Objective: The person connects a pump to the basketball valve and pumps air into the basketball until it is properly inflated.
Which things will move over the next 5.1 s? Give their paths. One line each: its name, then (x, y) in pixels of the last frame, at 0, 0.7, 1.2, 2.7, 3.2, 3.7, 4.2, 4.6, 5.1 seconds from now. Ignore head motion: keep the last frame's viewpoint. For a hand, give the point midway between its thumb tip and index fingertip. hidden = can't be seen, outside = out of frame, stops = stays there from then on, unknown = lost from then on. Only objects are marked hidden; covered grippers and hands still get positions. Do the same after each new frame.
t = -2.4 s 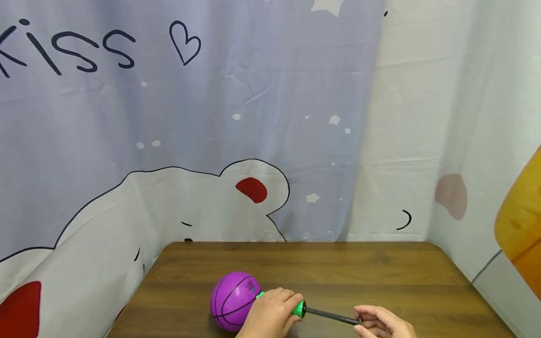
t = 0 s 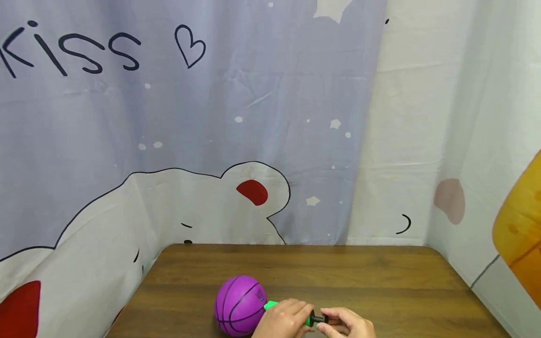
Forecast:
right hand: (315, 313) (352, 319) (334, 314) (347, 317) (317, 313) (337, 314) (353, 316) (326, 317) (321, 314)

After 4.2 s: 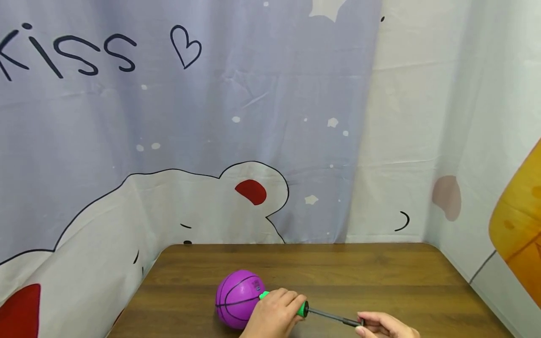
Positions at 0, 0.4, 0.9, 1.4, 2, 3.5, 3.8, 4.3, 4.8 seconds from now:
green hand pump with black plunger: (290, 304) (294, 309) (294, 308) (292, 305) (296, 314) (290, 313) (289, 314) (290, 312) (287, 307)
left hand: (302, 308) (307, 314) (306, 314) (303, 309) (309, 318) (305, 318) (305, 320) (303, 315) (300, 311)
right hand: (352, 315) (325, 315) (320, 313) (355, 314) (320, 314) (319, 318) (311, 319) (339, 320) (349, 319)

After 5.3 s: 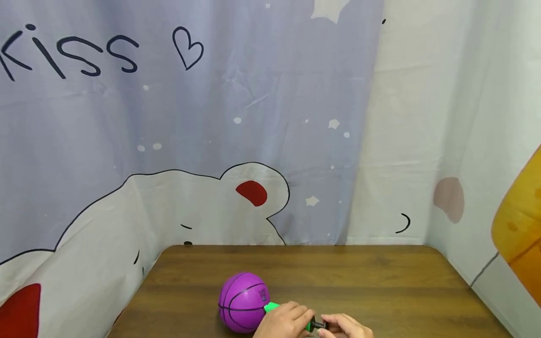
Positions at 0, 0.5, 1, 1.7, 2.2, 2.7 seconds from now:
green hand pump with black plunger: (295, 317) (288, 310) (288, 308) (295, 317) (290, 308) (292, 312)
right hand: (317, 317) (337, 317) (350, 320) (314, 319) (350, 319) (341, 321)

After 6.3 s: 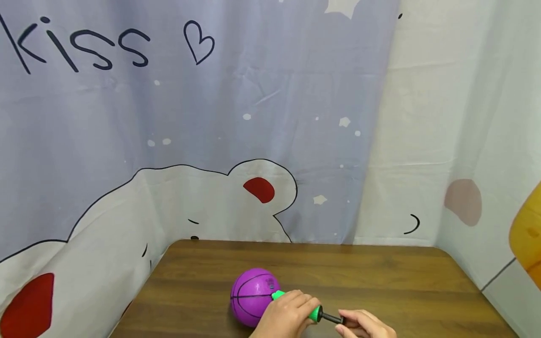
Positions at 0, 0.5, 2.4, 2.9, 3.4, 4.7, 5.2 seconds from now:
left hand: (315, 313) (312, 309) (312, 309) (319, 317) (315, 311) (315, 308) (317, 301)
right hand: (332, 316) (366, 318) unknown

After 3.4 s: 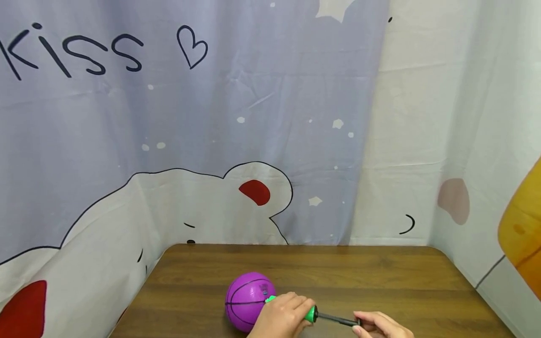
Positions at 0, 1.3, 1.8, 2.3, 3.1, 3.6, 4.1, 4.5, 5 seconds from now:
green hand pump with black plunger: (298, 310) (299, 305) (298, 300) (303, 302) (305, 299) (309, 298) stops
left hand: (310, 313) (311, 309) (313, 302) (319, 304) (319, 299) (301, 291) (277, 286) stops
right hand: (348, 315) (346, 307) (357, 303) (326, 301) (327, 296) (330, 293) (332, 293) (332, 291) (320, 289)

